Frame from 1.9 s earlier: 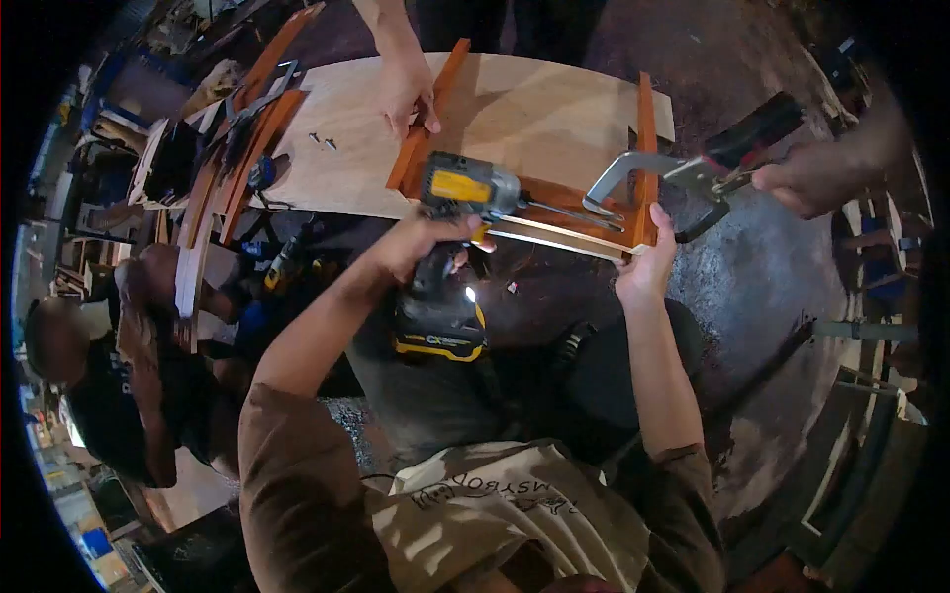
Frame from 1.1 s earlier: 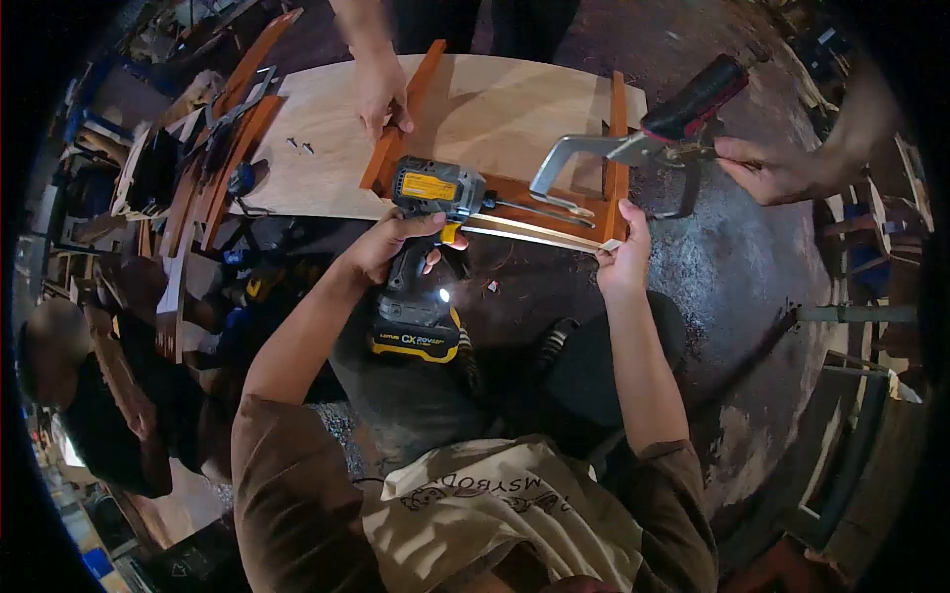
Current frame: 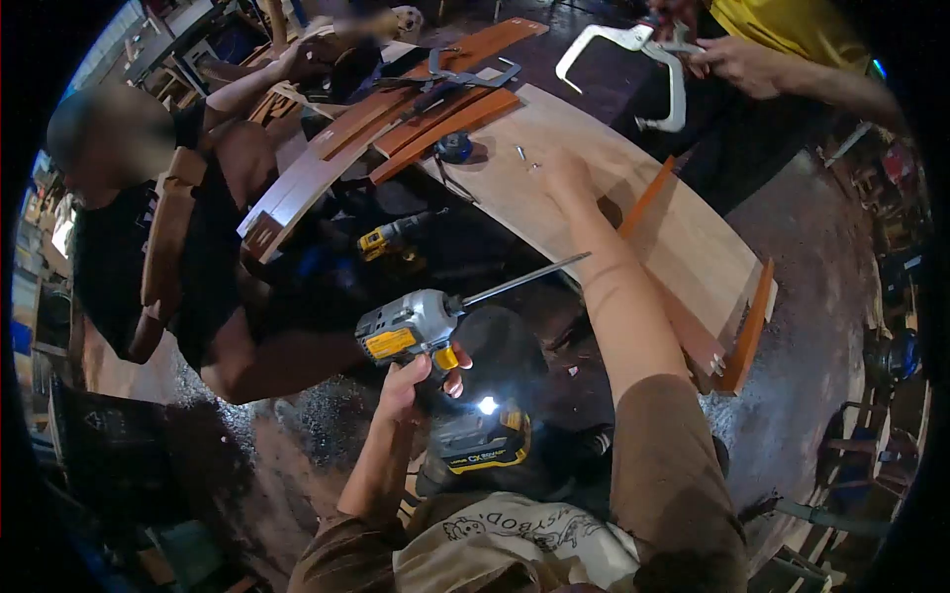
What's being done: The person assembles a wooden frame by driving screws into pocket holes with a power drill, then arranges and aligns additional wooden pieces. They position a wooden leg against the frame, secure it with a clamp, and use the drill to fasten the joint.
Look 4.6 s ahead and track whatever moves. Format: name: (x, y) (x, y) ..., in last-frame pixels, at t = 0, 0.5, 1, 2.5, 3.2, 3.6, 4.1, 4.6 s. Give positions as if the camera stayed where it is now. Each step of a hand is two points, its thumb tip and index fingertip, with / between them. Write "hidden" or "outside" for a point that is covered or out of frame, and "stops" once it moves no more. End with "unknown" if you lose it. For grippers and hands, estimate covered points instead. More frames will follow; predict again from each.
yellow and gray cordless drill: (442, 374) (446, 383) (461, 390) (546, 333) (563, 303) (567, 296) stops
U-shaped wooden frame: (686, 323) (686, 323) (686, 323) (686, 323) (644, 296) (642, 293) (638, 296) (630, 300)
small metal screw: hidden (624, 290) (662, 335) (707, 333) (684, 336) (682, 325) (678, 321) (669, 318)
left hand: (420, 357)/(453, 341) (424, 357)/(459, 345) (451, 365)/(484, 351) (572, 300)/(577, 309) (585, 287)/(583, 299) (591, 282)/(589, 294) (595, 280)/(591, 290) (599, 283)/(591, 292)
right hand: (541, 159)/(548, 158) (633, 301)/(626, 291) (673, 333)/(659, 324) (745, 348)/(748, 338) (709, 346)/(710, 338) stops

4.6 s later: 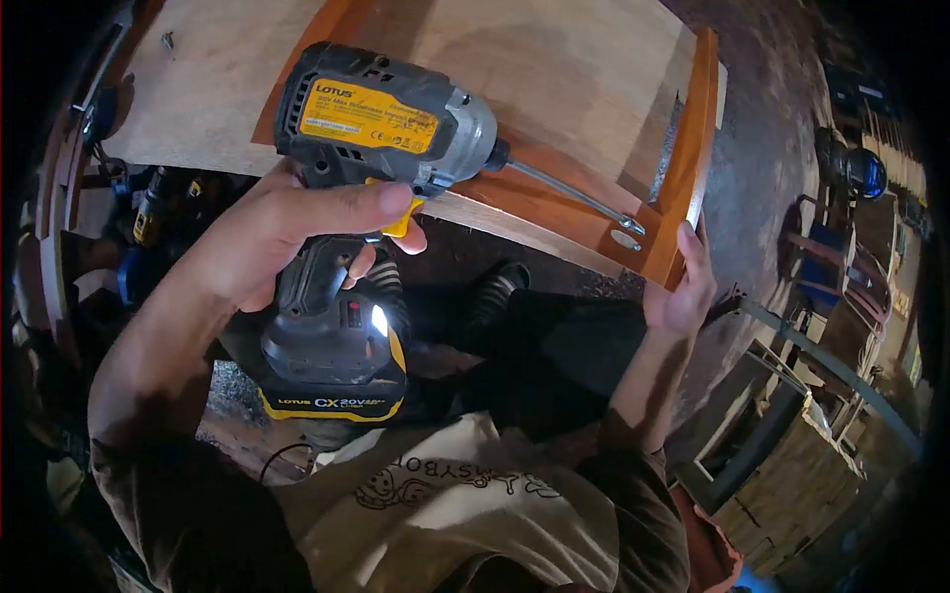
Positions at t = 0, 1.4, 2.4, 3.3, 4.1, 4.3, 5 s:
yellow and gray cordless drill: (344, 230) (390, 255) (384, 246) (404, 251) (411, 252) (420, 252) (422, 260)
U-shaped wooden frame: (520, 185) (576, 184) (563, 186) (565, 187) stops
small metal screw: (632, 225) (661, 236) (657, 228) (659, 229) hidden hidden hidden
left hand: (412, 185)/(418, 180) (438, 201)/(442, 202) (427, 220)/(429, 215) (456, 226)/(447, 227) (464, 224)/(453, 231) (480, 225)/(466, 229) (488, 223)/(473, 226)
right hand: (691, 221)/(683, 185) (698, 240)/(663, 229) (701, 215)/(655, 221) (703, 212)/(658, 220) (704, 216)/(656, 212) stops

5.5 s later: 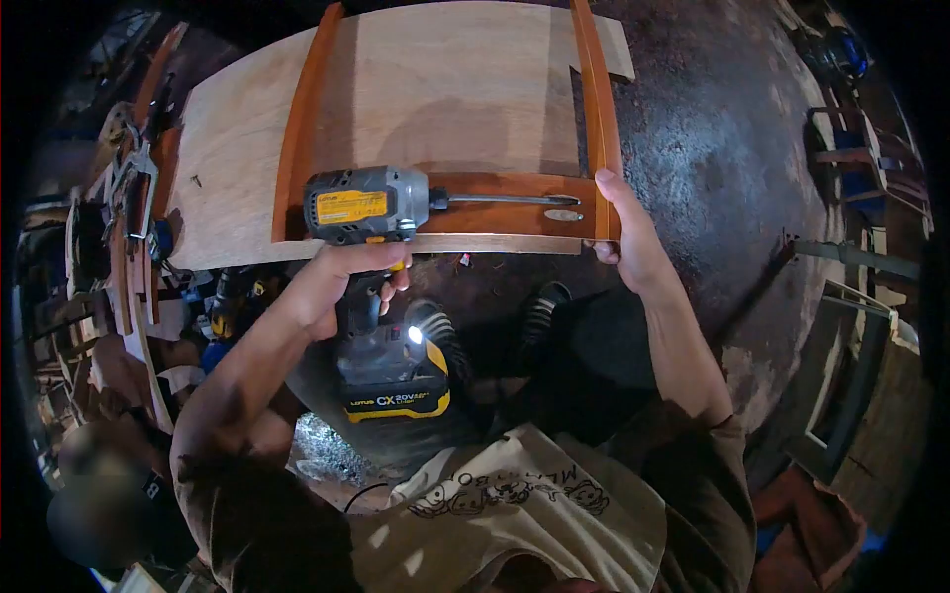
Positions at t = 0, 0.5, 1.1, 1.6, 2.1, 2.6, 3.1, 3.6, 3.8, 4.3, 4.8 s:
yellow and gray cordless drill: (371, 286) (371, 280) (334, 309) (328, 438) (358, 417) (372, 410) (377, 403) (379, 417) (385, 409) (358, 446) (354, 440)
U-shaped wooden frame: (457, 206) (466, 216) (469, 251) (408, 294) (300, 393) (185, 431) hidden hidden hidden hidden hidden
tapered wooden leg: hidden hidden (162, 217) (162, 217) (162, 217) (162, 217) (162, 217) (162, 217) (162, 217) (161, 212) (183, 184)
left hand: (397, 246)/(405, 252) (399, 243)/(405, 249) (328, 268)/(367, 280) (288, 514)/(314, 472) (316, 466)/(335, 444) (322, 450)/(334, 437) (326, 438)/(341, 425) (337, 466)/(342, 448) (343, 468)/(343, 438) (135, 336)/(116, 319) (148, 292)/(120, 275)
right hand: (603, 165)/(576, 181) (605, 168)/(576, 182) (632, 180)/(604, 203) (612, 206)/(596, 165) (555, 275)/(583, 120) (361, 312)/(125, 322) unknown

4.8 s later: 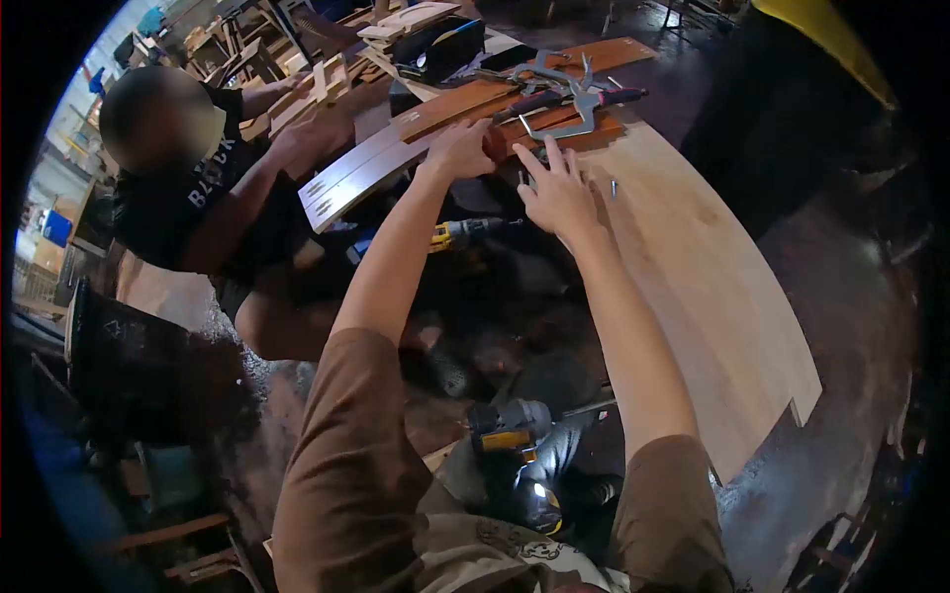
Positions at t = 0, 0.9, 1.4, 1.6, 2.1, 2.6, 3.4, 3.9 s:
tapered wooden leg: (531, 127) (572, 150) (590, 151) (585, 157) (583, 161) (599, 179) (748, 277) (784, 358)
tapered wooden leg: (552, 144) (550, 164) (563, 160) (562, 160) (564, 145) (562, 174) (693, 329) (758, 372)
wooden rail with pocket holes: (453, 108) (453, 108) (453, 108) (453, 108) (453, 108) (453, 108) (453, 108) (477, 95)
black and blue tape measure: (537, 166) (585, 184) (588, 183) (594, 182) (608, 187) (611, 190) (604, 184) (604, 184)
left hand: (493, 164)/(486, 118) (543, 184)/(530, 169) (559, 183)/(552, 179) (565, 187)/(554, 186) (568, 182)/(566, 189) (589, 208)/(591, 217) (689, 376)/(677, 349) (450, 105)/(430, 83)
right hand: (532, 181)/(525, 142) (577, 193)/(596, 157) (578, 201)/(596, 161) (585, 196)/(605, 163) (609, 205)/(631, 175) (606, 209)/(629, 182) (743, 288)/(726, 262) (769, 372)/(768, 355)

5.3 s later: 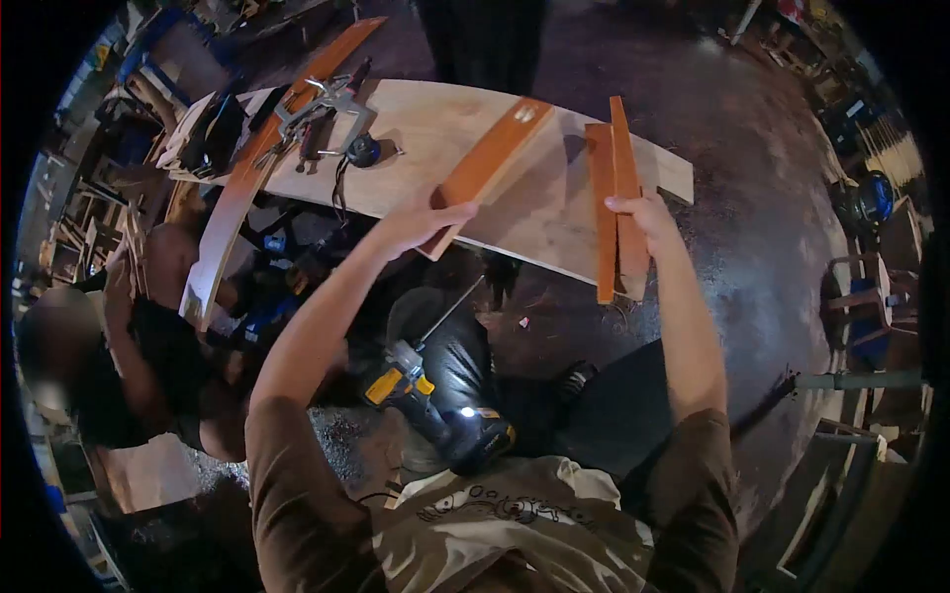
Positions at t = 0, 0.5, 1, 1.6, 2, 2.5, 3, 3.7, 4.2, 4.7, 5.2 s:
tapered wooden leg: (626, 190) (658, 179) (686, 201) (643, 175) (640, 173) (640, 173) (640, 173) (640, 173) (654, 158) (453, 177) (378, 223)
tapered wooden leg: (603, 208) (604, 206) (604, 206) (604, 206) (607, 191) (593, 197) (600, 207) (616, 223) stops
wooden rail with pocket holes: (487, 170) (509, 170) (519, 192) (519, 187) (505, 178) (484, 170) (500, 165) (511, 157) (478, 174) stops
left hand: (476, 209)/(461, 196) (477, 204)/(469, 167) (461, 200)/(478, 167) (471, 199)/(469, 163) (459, 196)/(451, 162) (455, 197)/(440, 163) (470, 189)/(462, 153) (466, 166)/(451, 128) (379, 206)/(379, 182) (420, 206)/(430, 145) (370, 247)/(346, 218)
right hand: (607, 201)/(607, 183) (650, 177)/(651, 160) (689, 200)/(689, 171) (650, 168)/(656, 159) (619, 257)/(631, 242) (628, 276)/(631, 237) (628, 291)/(633, 250) (653, 245)/(668, 217) (660, 194)/(669, 188) (527, 239)/(526, 184) (591, 195)/(596, 156)

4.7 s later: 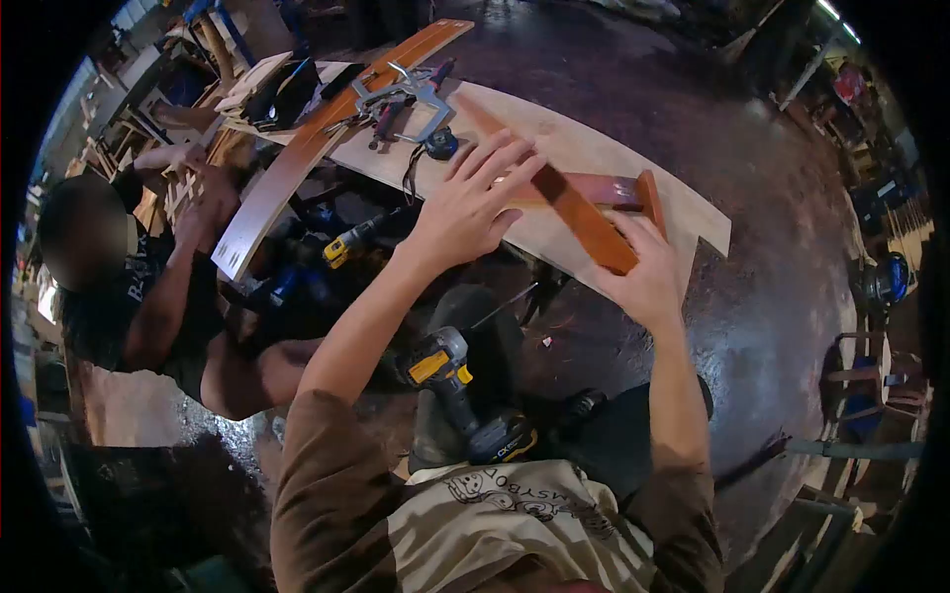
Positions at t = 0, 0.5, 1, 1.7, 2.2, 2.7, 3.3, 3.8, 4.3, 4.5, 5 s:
tapered wooden leg: (552, 188) (463, 212) (453, 163) (493, 27) (461, 82) (434, 207) (432, 213) (458, 148) (490, 17) (482, 13) (480, 12)
tapered wooden leg: (652, 203) (660, 260) (653, 253) (652, 226) (659, 249) (665, 280) (662, 278) stops
wooden rail with pocket holes: (586, 190) (586, 190) (586, 190) (586, 190) (586, 190) (570, 190) (569, 188) (563, 188) stops
left hand: (515, 206)/(545, 155) (450, 233)/(433, 200) (471, 186)/(461, 169) (473, 23)/(510, 31) (443, 62)/(475, 77) (438, 197)/(438, 207) (439, 210)/(434, 207) (444, 140)/(467, 143) (460, 2)/outside (453, 0)/outside outside
right hand: (603, 257)/(611, 210) (649, 231)/(659, 198) (638, 214)/(646, 188) (637, 220)/(649, 197) (638, 217)/(645, 190) (634, 201)/(626, 160) (627, 208)/(618, 169) stops

